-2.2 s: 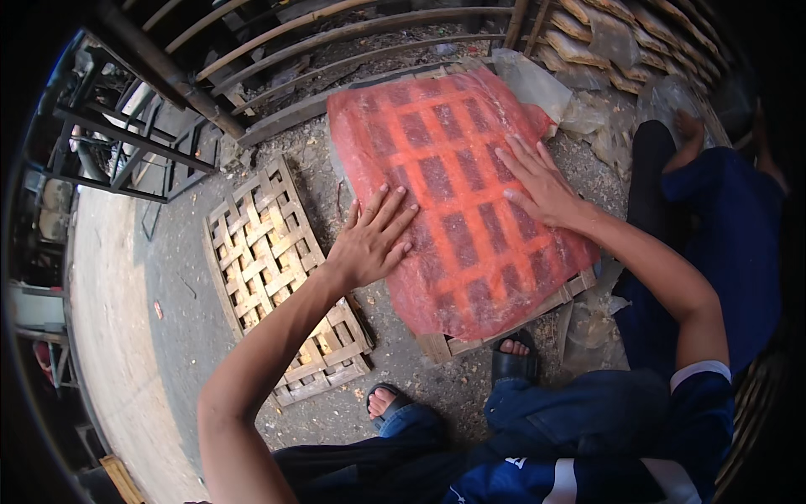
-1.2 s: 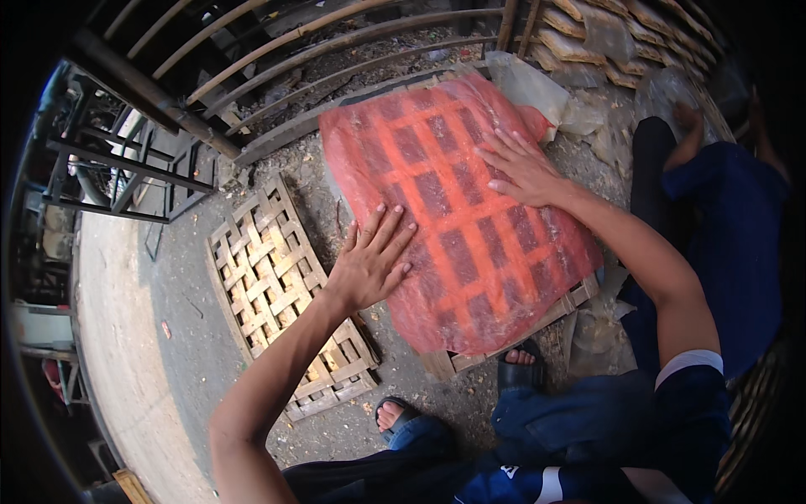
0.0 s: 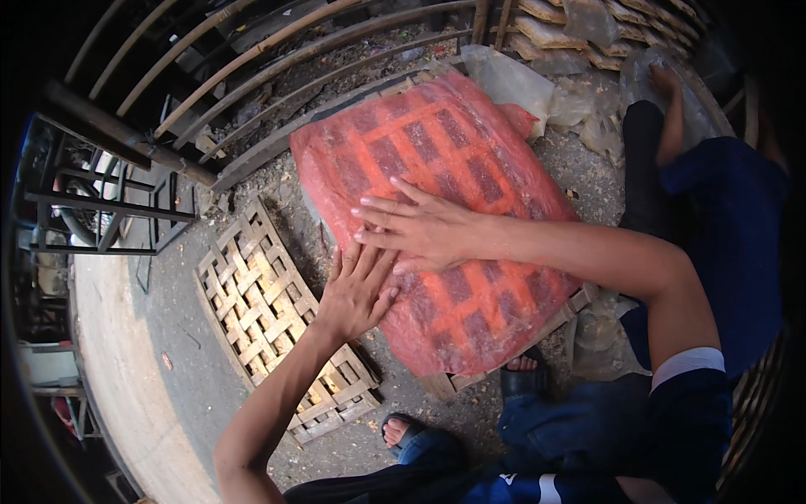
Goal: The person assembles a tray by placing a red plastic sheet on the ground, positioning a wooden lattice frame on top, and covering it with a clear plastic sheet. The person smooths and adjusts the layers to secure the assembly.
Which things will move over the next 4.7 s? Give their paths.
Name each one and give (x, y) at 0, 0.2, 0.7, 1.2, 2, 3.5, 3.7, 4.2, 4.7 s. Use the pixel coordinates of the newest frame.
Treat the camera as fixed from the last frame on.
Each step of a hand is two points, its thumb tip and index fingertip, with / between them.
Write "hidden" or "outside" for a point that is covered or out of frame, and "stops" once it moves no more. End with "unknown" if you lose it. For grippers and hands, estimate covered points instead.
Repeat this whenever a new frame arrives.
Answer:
red translucent plastic sheet: (435, 208) (435, 208) (435, 208) (435, 208) (445, 219) (447, 218) (446, 222) (448, 222) (446, 215)
left hand: (391, 292)/(389, 251) (395, 290)/(393, 246) (396, 285)/(395, 243) (398, 285)/(394, 241) (406, 288)/(397, 240) (372, 249)/(363, 262) stops
right hand: (395, 270)/(360, 234) (394, 286)/(353, 266) (488, 139)/(482, 106) (511, 142)/(507, 107) (527, 139)/(527, 127) (519, 145)/(524, 150) stops

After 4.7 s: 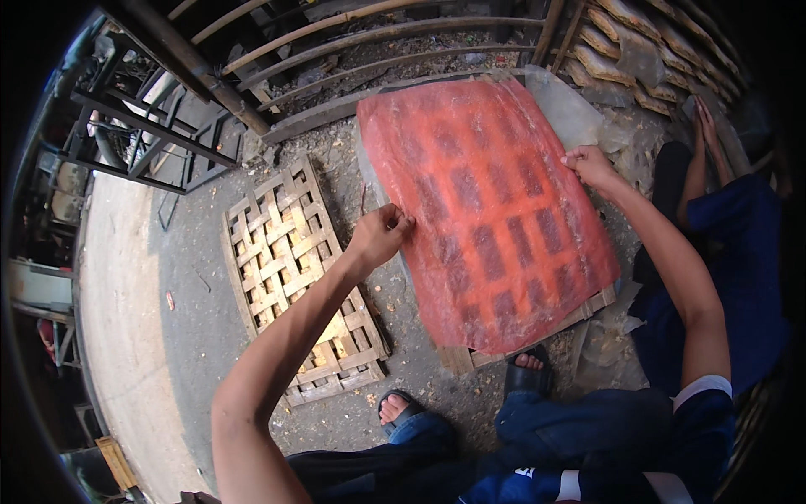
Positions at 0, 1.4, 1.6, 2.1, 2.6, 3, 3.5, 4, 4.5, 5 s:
left hand: (412, 220)/(400, 231) (444, 284)/(427, 213) unknown
right hand: (562, 159)/(563, 161) (504, 180)/(496, 159) (495, 148)/(488, 120) (492, 153)/(485, 118) (497, 150)/(490, 111) (495, 155)/(491, 106) (485, 168)/(476, 146) (460, 237)/(439, 212) (545, 106)/(551, 80) (520, 123)/(527, 101)

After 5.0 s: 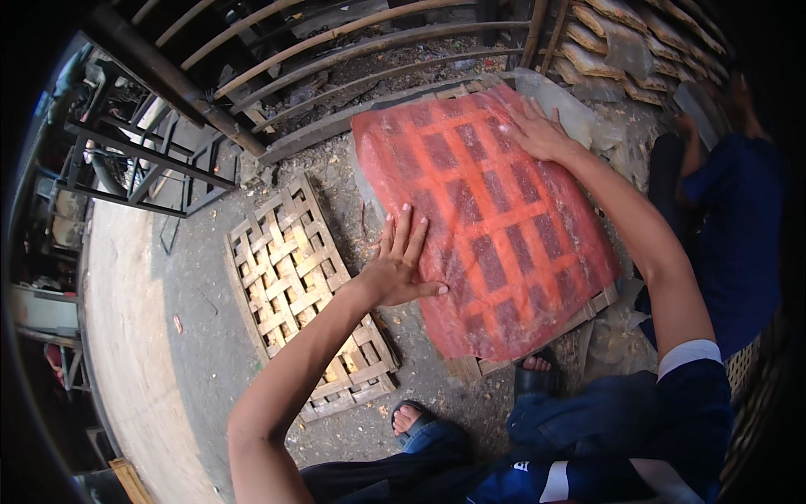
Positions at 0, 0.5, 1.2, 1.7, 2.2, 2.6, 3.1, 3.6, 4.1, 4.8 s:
right hand: (506, 129)/(511, 105) (488, 176)/(472, 150) (475, 169)/(467, 140) (512, 154)/(509, 123) (482, 190)/(468, 156) (509, 157)/(509, 123) (518, 178)/(516, 145) stops

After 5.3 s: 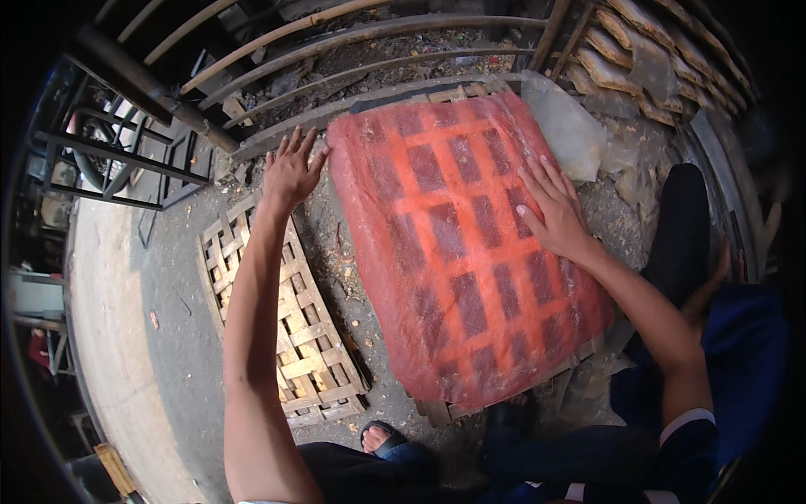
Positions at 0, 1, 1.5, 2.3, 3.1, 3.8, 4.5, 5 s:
red translucent plastic sheet: (466, 239) (466, 239) (466, 239) (467, 247) (455, 256) stops
woven wooden lattice frame: (273, 290) (273, 290) (273, 290) (273, 290) (273, 290) (277, 304) (277, 299) (215, 281)
left hand: (328, 148)/(313, 126) (412, 338)/(417, 282) (413, 339)/(418, 283) (385, 274)/(377, 256) (252, 335)/(246, 309) (270, 333)/(270, 308) (278, 311)/(268, 298) (198, 283)/(199, 277)
right hand: (525, 208)/(525, 169) (515, 235)/(504, 195) (568, 201)/(559, 210) (565, 181)/(564, 186) (579, 159)/(582, 147) (478, 291)/(455, 269) (491, 292)/(473, 268) (481, 292)/(458, 270)

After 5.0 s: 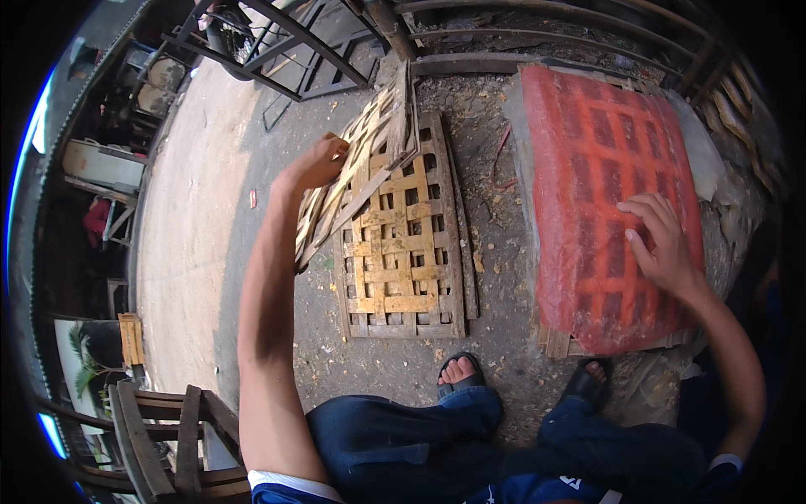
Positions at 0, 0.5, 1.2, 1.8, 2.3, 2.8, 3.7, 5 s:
woven wooden lattice frame: (359, 164) (282, 158) (295, 132) (343, 134) (386, 197) (406, 198) (369, 174) (384, 157)
left hand: (349, 155)/(348, 152) (300, 136)/(306, 138) (320, 80)/(328, 78) (386, 106)/(388, 106) (380, 121)/(379, 120) (370, 138)/(369, 135) (370, 156)/(368, 154) (417, 135)/(413, 131)
right hand: (635, 234)/(626, 207) (635, 227)/(626, 200) (629, 225)/(621, 203) (572, 191)/(566, 188) (472, 179)/(467, 184) (465, 174)/(475, 186) (493, 215)/(490, 214) (483, 253)/(493, 215)

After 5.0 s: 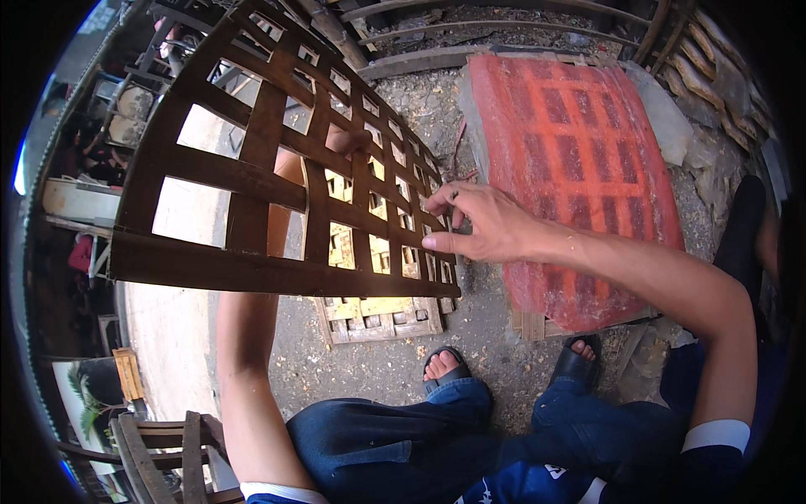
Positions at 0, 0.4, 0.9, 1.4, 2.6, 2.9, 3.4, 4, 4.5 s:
woven wooden lattice frame: (325, 170) (303, 147) (315, 104) (335, 127) (330, 154) (333, 149) (332, 144) (325, 142) (321, 141)
left hand: (349, 143)/(347, 140) (334, 126)/(337, 126) (239, 66)/(259, 86) (250, 48)/(197, 22) (435, 72)/(435, 7) (438, 91)/(441, 12) (416, 75)/(435, 24) (422, 97)/(407, 70) (414, 75)/(415, 56)
right hand: (428, 249)/(437, 209) (354, 292)/(342, 203) (391, 152)/(371, 112) (442, 165)/(416, 143) (449, 179)/(421, 160) (450, 172)/(422, 153) (453, 172)/(424, 153) (454, 177)/(429, 156) (458, 177)/(428, 157)

